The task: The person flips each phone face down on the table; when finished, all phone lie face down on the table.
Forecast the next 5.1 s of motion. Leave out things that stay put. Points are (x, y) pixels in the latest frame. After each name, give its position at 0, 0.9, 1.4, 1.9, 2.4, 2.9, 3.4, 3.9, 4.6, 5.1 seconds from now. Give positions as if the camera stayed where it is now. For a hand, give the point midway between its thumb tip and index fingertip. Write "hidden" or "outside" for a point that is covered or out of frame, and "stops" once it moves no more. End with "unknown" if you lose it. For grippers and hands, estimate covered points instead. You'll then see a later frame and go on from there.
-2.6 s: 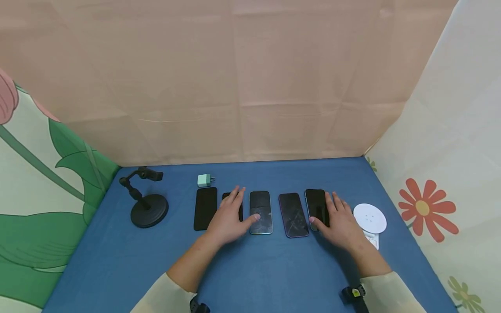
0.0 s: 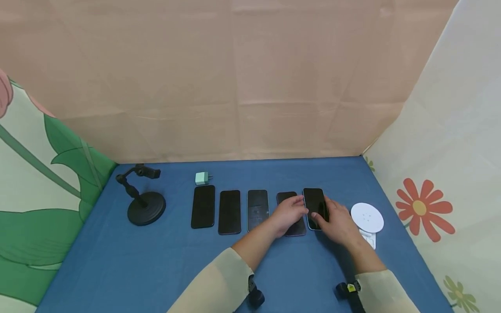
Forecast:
right hand: (317, 205) (316, 204) (316, 202) (313, 200) (310, 198) (313, 195) (316, 193) (321, 193) (328, 196) (327, 203)

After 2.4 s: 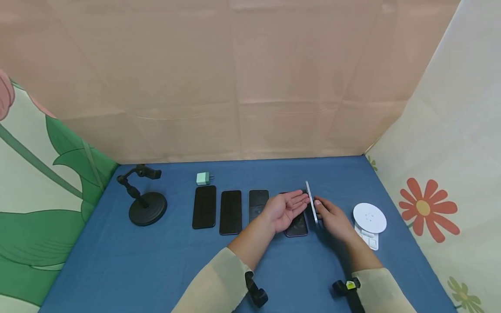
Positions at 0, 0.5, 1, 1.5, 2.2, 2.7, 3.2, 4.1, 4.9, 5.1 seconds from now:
pale blue phone: (312, 203) (313, 203) (316, 205) (319, 205) (324, 205) (323, 209) (321, 210) stops
left hand: (295, 198) (298, 199) (301, 201) (304, 206) (305, 208) (304, 209) (303, 209) (293, 208) (276, 207) (274, 207)
right hand: (312, 199) (314, 196) (318, 193) (323, 193) (330, 196) (329, 203) (325, 206) (322, 207) (303, 205) (300, 205)

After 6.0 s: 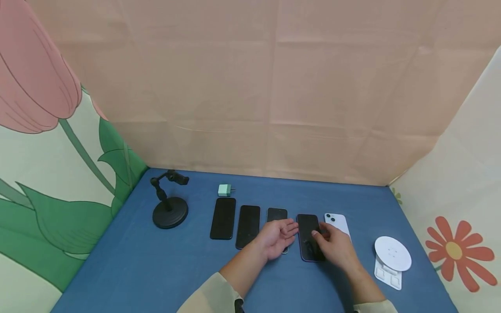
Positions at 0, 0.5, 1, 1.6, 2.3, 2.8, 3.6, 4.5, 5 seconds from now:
pink phone: (311, 237) (311, 236) (308, 235) (305, 231) (302, 227) (304, 227) (309, 230) (313, 231) (314, 232)
left hand: (288, 226) (288, 225) (285, 222) (283, 218) (286, 214) (287, 214) (290, 222) stops
right hand: (314, 228) (314, 228) (311, 227) (307, 226) (301, 224) (306, 218) (311, 217) (317, 219) (321, 223)

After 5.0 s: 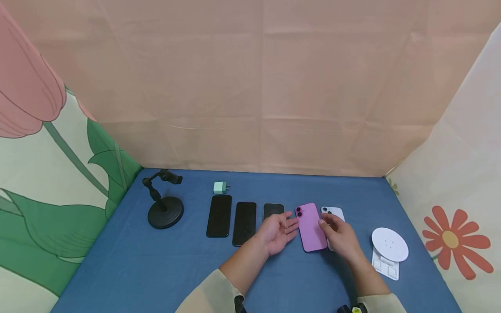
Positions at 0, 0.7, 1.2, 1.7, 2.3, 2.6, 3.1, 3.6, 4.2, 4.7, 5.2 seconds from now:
left hand: (287, 219) (284, 217) (282, 217) (280, 216) (269, 215) (261, 215) (251, 214) unknown
right hand: (317, 218) (314, 221) (312, 223) (310, 223) (298, 222) (292, 222) (281, 223) (278, 223) (279, 224) (279, 223) (274, 220)

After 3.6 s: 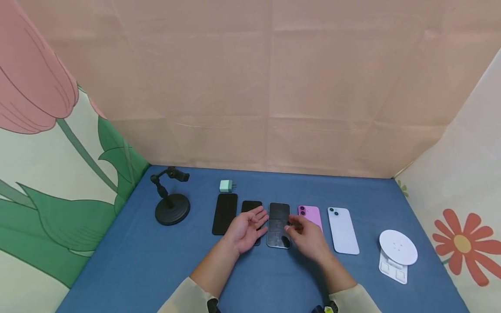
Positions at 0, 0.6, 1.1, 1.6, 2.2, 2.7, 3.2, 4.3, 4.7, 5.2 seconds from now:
right hand: (284, 223) (284, 223) (285, 223) (280, 219) (276, 217) (276, 213) (280, 211) (290, 215) (290, 218) (287, 223)

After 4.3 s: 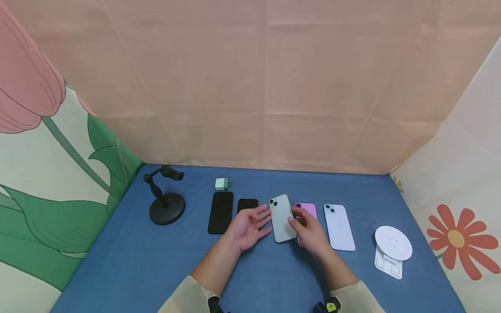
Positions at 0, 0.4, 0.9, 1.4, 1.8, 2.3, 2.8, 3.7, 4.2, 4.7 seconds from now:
right hand: (286, 213) (286, 217) (283, 221) (285, 221) (285, 220) (271, 218) (259, 217) (248, 218) stops

